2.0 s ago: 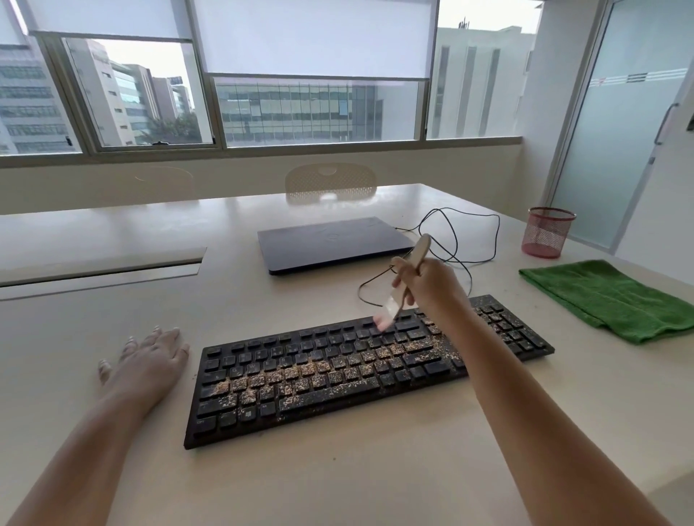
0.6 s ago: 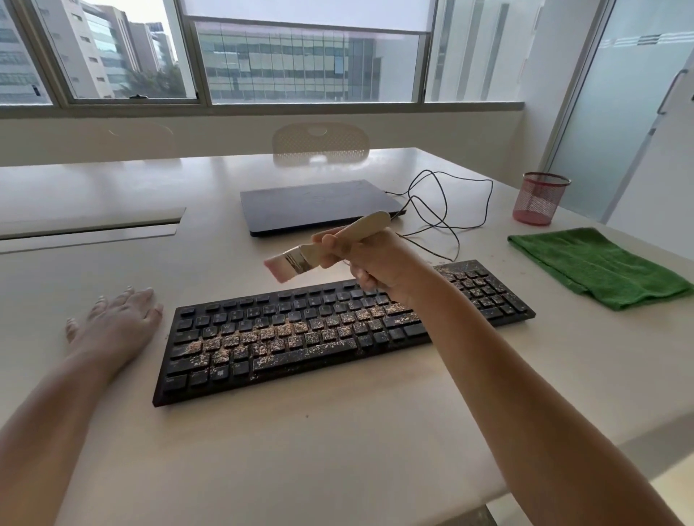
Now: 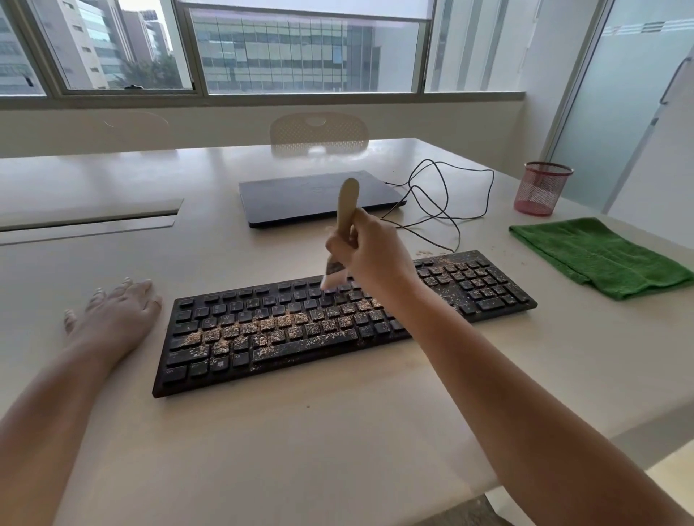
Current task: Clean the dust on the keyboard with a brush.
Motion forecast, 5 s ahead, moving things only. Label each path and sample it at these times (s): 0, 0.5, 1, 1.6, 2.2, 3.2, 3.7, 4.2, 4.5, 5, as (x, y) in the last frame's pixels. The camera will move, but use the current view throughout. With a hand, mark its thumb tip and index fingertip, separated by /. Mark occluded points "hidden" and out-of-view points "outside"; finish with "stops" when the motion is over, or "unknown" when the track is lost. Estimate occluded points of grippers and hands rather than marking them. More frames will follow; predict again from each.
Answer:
wooden-handled paintbrush: (340, 239) (326, 242) (328, 241) (314, 245) (351, 242) (420, 233) (421, 241) (425, 238) (393, 244) (408, 239)
right hand: (321, 234)/(330, 237) (312, 233)/(323, 237) (310, 232)/(323, 237) (294, 241)/(305, 245) (341, 233)/(350, 235) (406, 224)/(414, 224) (404, 212)/(410, 240) (406, 199)/(409, 235) (371, 212)/(377, 250) (384, 201)/(394, 241)

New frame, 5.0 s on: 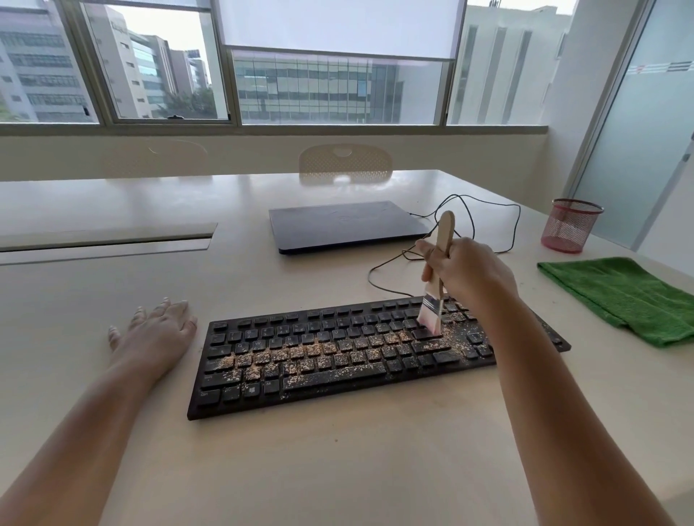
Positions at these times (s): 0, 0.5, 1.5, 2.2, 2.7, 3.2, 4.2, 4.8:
wooden-handled paintbrush: (438, 274) (417, 274) (429, 255) (374, 287) (398, 292) (392, 287) (406, 288) (433, 268)
right hand: (415, 237)/(423, 275) (393, 247)/(403, 280) (407, 229)/(416, 260) (363, 282)/(372, 293) (376, 282)/(384, 301) (360, 267)/(393, 287) (389, 273)/(402, 293) (406, 257)/(421, 278)

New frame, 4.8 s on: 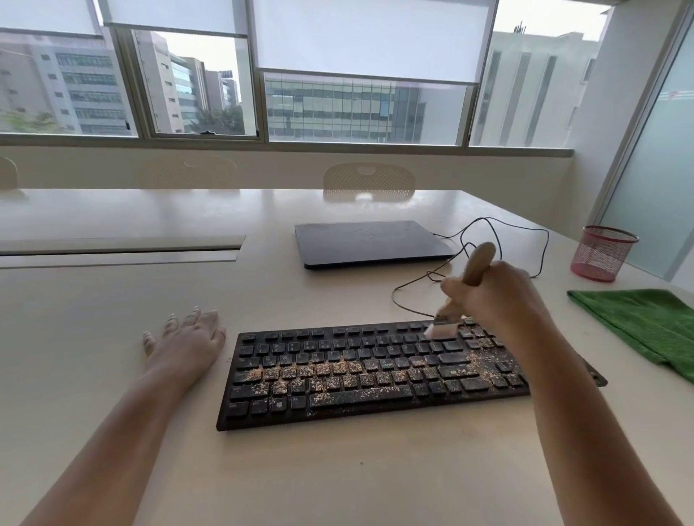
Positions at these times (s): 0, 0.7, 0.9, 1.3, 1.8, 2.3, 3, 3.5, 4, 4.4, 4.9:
wooden-handled paintbrush: (463, 293) (477, 304) (467, 287) (385, 316) (361, 322) (280, 309) (247, 317) (346, 307) (442, 294) (475, 305) (394, 315)
right hand: (435, 281)/(450, 303) (456, 292)/(467, 311) (439, 274)/(458, 293) (357, 307)/(374, 325) (333, 308)/(348, 332) (261, 288)/(271, 314) (230, 305)/(252, 318) (329, 297)/(353, 309) (412, 282)/(432, 289) (450, 291)/(469, 298) (372, 307)/(391, 318)

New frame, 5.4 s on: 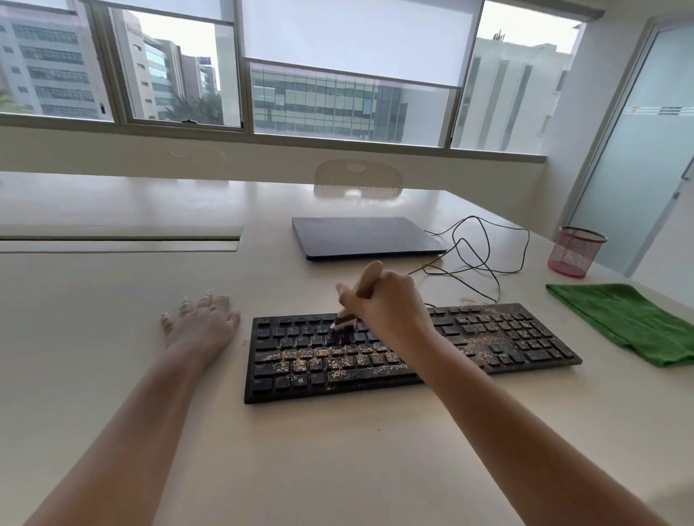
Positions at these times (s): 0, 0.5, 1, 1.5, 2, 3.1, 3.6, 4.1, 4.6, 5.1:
wooden-handled paintbrush: (357, 300) (358, 300) (342, 289) (341, 298) (327, 303) (287, 285) (285, 298) (259, 303) (292, 295) (270, 295)
left hand: (233, 308)/(222, 293) (234, 307)/(223, 294) (232, 306)/(222, 290) (234, 307)/(224, 291) (239, 310)/(229, 292) (243, 305)/(233, 287) (242, 306)/(232, 289) (238, 338)/(228, 293) (242, 308)/(234, 289) (235, 320)/(231, 298)
right hand: (340, 289)/(352, 309) (341, 289)/(356, 305) (318, 281)/(337, 302) (323, 287)/(336, 311) (300, 288)/(318, 316) (271, 271)/(281, 280) (269, 276)/(277, 290) (245, 291)/(258, 302) (277, 276)/(281, 289) (260, 281)/(261, 291)

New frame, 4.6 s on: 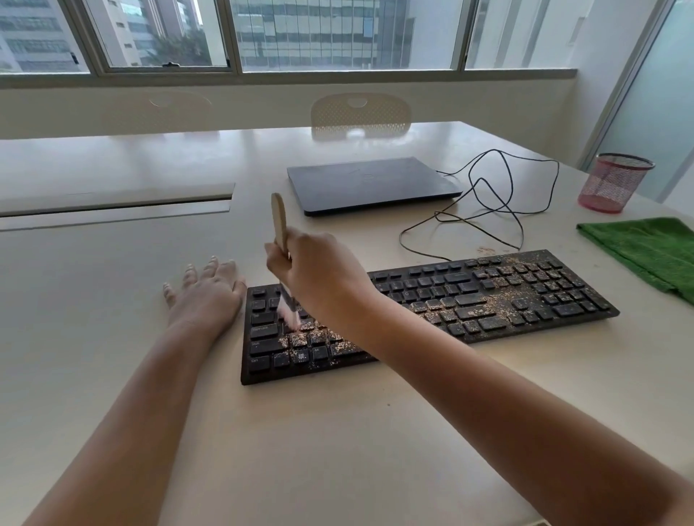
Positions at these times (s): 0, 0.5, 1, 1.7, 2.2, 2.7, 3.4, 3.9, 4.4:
wooden-handled paintbrush: (284, 264) (257, 266) (263, 276) (261, 282) (291, 267) (252, 282) (270, 265) (250, 290) (275, 274)
left hand: (237, 276)/(228, 256) (231, 289)/(226, 266) (229, 280)/(222, 253) (232, 288)/(223, 256) (234, 277)/(226, 257) (236, 293)/(226, 260) (235, 287)/(228, 263) (232, 295)/(224, 267) (233, 283)/(225, 261)
right hand: (263, 244)/(272, 257) (242, 252)/(247, 261) (245, 263)/(254, 288) (244, 264)/(253, 278) (262, 251)/(271, 261) (232, 274)/(240, 281) (247, 263)/(253, 265) (228, 283)/(247, 288) (246, 268)/(259, 284)

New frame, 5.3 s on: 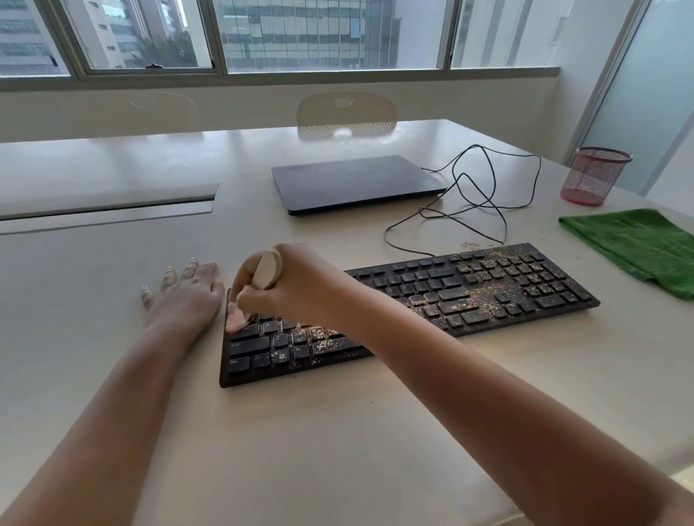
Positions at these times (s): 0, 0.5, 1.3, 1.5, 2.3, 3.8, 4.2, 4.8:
wooden-handled paintbrush: (252, 292) (261, 272) (281, 317) (309, 283) (291, 288) (260, 292) (243, 301) (263, 298)
left hand: (217, 279)/(209, 256) (216, 275)/(210, 259) (215, 274)/(211, 259) (216, 274)/(211, 258) (218, 275)/(211, 259) (220, 279)/(212, 260) (209, 291)/(204, 265) (217, 282)/(211, 259)
right hand: (241, 297)/(235, 302) (250, 281)/(254, 275) (279, 305)/(287, 306) (286, 275)/(296, 279) (253, 295)/(279, 292) (222, 290)/(257, 303) (211, 292)/(231, 315) (228, 295)/(262, 305)

